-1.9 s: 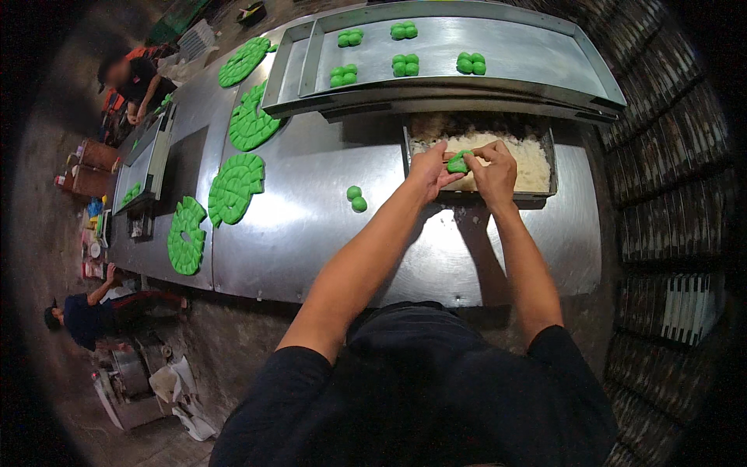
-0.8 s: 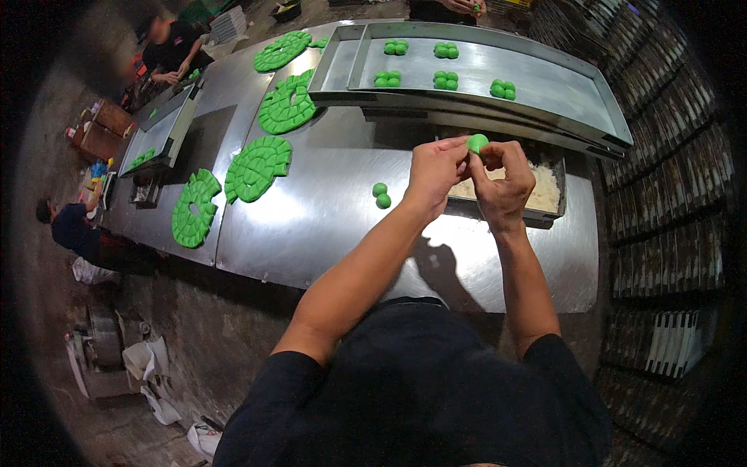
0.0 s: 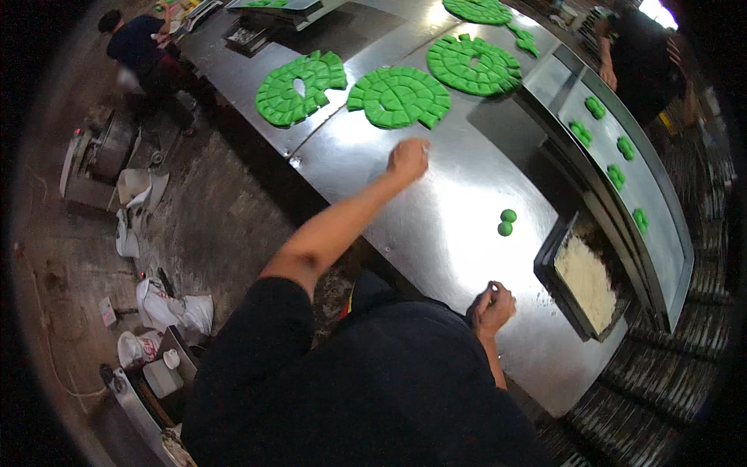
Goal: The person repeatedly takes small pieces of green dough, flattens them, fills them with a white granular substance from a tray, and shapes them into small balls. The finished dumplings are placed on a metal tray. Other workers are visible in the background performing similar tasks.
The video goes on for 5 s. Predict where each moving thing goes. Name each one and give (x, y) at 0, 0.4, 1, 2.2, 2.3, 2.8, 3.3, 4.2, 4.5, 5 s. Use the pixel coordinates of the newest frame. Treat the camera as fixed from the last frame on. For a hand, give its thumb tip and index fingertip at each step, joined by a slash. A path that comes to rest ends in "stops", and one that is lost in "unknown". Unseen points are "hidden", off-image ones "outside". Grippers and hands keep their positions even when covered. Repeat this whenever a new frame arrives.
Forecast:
green dough piece: hidden hidden (423, 210) (427, 223) (427, 221) (587, 262) (589, 288) (580, 268) (603, 271) (620, 279)
left hand: (426, 153)/(428, 147) (410, 125)/(409, 123) (425, 218)/(427, 204) (429, 231)/(436, 222) (428, 231)/(434, 220) (579, 257)/(575, 257) (517, 245)/(512, 260) (587, 248)/(581, 257) (601, 262)/(606, 261) (621, 269)/(619, 273)
right hand: (491, 291)/(495, 283) (499, 284)/(504, 278) (503, 258)/(507, 252) (525, 221)/(530, 218) (517, 212)/(522, 210) (616, 239)/(598, 260) (584, 288)/(588, 285) (589, 272)/(590, 274) (602, 276)/(605, 274) (616, 287)/(626, 284)

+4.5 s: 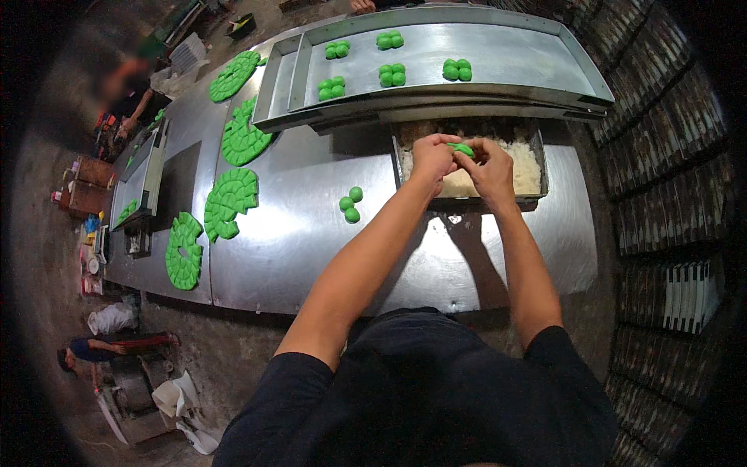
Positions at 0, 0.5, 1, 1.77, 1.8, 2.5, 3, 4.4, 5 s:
cluster of green dough balls: (349, 209) (349, 209) (349, 209) (349, 209) (349, 209) (349, 209) (349, 209) (422, 164) (519, 73)
green dough piece: (356, 194) (356, 194) (356, 194) (356, 194) (356, 194) (356, 194) (356, 194) (431, 164) hidden
green dough piece: (461, 149) (465, 143) (437, 141) hidden hidden hidden (391, 268) hidden hidden
left hand: (452, 146)/(458, 138) (456, 135)/(464, 137) (429, 135)/(442, 141) (275, 222)/(265, 221) (256, 218)/(242, 218) (316, 238)/(314, 233) (320, 246)/(317, 235) stops
right hand: (459, 156)/(464, 149) (465, 154)/(470, 140) (436, 170)/(438, 156) (401, 263)/(399, 252) (391, 264)/(390, 254) (400, 248)/(395, 241) (387, 269)/(385, 262) (415, 170)/(411, 150) (483, 65)/(486, 60)

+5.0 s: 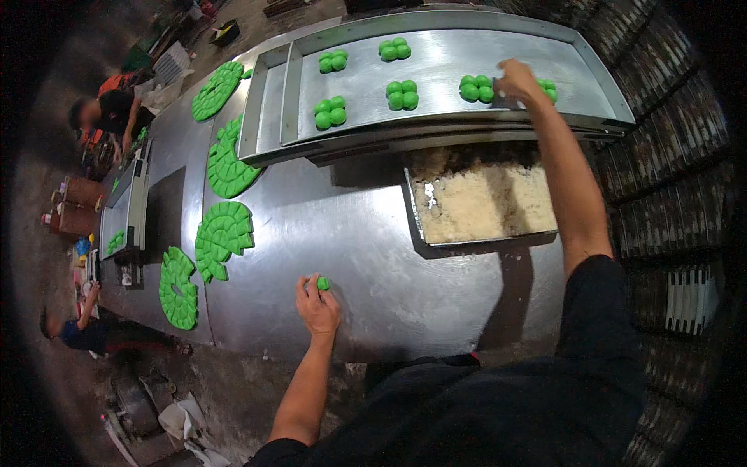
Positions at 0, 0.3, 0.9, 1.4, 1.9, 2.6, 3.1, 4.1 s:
segmented green dough slab: (223, 237) (223, 237) (223, 237) (230, 222) (234, 239) (300, 262) stops
green dough piece: (322, 283) (321, 281) (219, 272) (211, 265) (204, 257) (322, 332) (395, 308) hidden
small green dough chunk: hidden hidden hidden (252, 265) (245, 268) (232, 274) stops
left hand: (322, 290)/(315, 276) (327, 290)/(324, 275) (225, 263)/(213, 269) (217, 236)/(207, 237) (209, 250)/(211, 248) (329, 333)/(319, 324) (402, 306)/(394, 294) (382, 288)/(393, 291)
right hand: (499, 78)/(501, 73) (487, 80)/(489, 77) (262, 256)/(236, 230) (230, 245)/(219, 222) (234, 257)/(220, 231) (430, 340)/(427, 327) (392, 286)/(394, 287) (456, 180)/(453, 170)

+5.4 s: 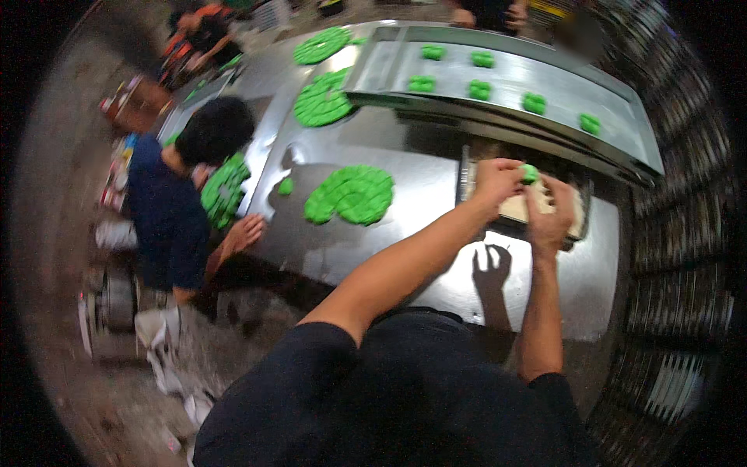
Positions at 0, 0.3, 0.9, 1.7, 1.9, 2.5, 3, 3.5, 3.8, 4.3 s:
green dough piece: (528, 174) (517, 168) (466, 254) hidden hidden (442, 247) (446, 254) (434, 239) (426, 228) (411, 210)
green dough piece: hidden hidden hidden hidden (308, 251) (344, 252) (359, 256) (407, 210) (420, 205) (503, 186)
left hand: (524, 168)/(525, 168) (516, 166)/(518, 179) (376, 227)/(375, 217) (270, 262)/(268, 260) (304, 254)/(303, 241) (350, 249)/(348, 238) (359, 263)/(360, 253) (407, 216)/(404, 209) (419, 162)/(428, 190) (444, 215)/(448, 224)
right hand: (533, 189)/(542, 179) (515, 185)/(523, 179) (454, 250)/(455, 241) (428, 227)/(425, 223) (411, 246)/(407, 238) (435, 248)/(431, 239) (432, 254)/(436, 249) (408, 188)/(411, 197) (427, 187)/(430, 211) (505, 192)/(505, 189)

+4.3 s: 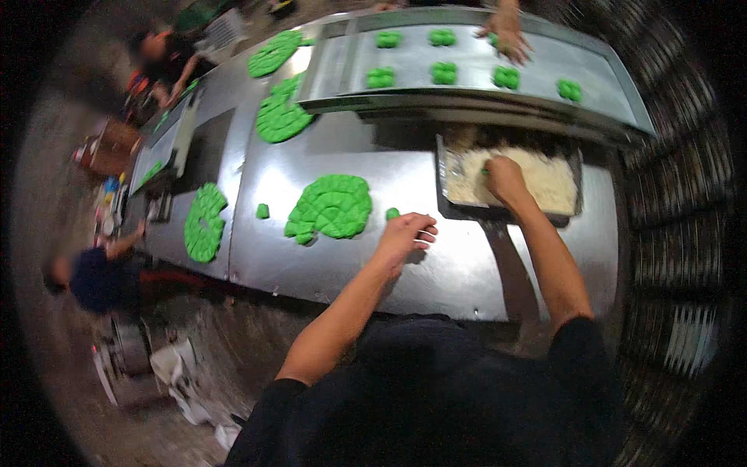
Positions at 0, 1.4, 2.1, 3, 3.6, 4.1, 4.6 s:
green dough piece: (487, 170) (518, 167) (458, 259) hidden hidden (397, 195) hidden
left hand: (428, 216)/(434, 224) (512, 153)/(513, 179) (386, 244)/(393, 236) (331, 265)/(324, 258) (340, 263)/(338, 257) (340, 265)/(340, 255) (340, 273)/(337, 263)
right hand: (490, 176)/(490, 173) (514, 174)/(521, 168) (451, 252)/(450, 242) (424, 258)/(423, 253) (422, 244)/(423, 241) (390, 198)/(395, 185) (392, 206)/(395, 192)

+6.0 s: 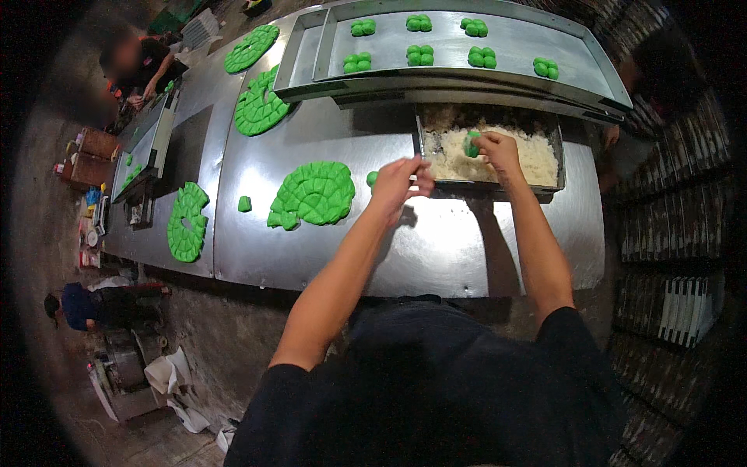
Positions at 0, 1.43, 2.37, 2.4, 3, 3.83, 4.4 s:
green dough piece: (472, 144) (425, 191) hidden hidden hidden (381, 172) (388, 172)
green dough piece: hidden hidden (311, 244) (312, 247) (326, 243) (334, 250) (403, 223)
left hand: (418, 158)/(427, 166) (409, 193)/(417, 178) (308, 246)/(302, 242) (314, 248)/(307, 243) (326, 247)/(324, 237) (337, 248)/(332, 240) (372, 172)/(393, 193)
right hand: (472, 136)/(474, 143) (432, 192)/(426, 182) (404, 226)/(399, 221) (411, 227)/(407, 222) (397, 238)/(396, 232) (370, 183)/(375, 180) (410, 191)/(408, 208)

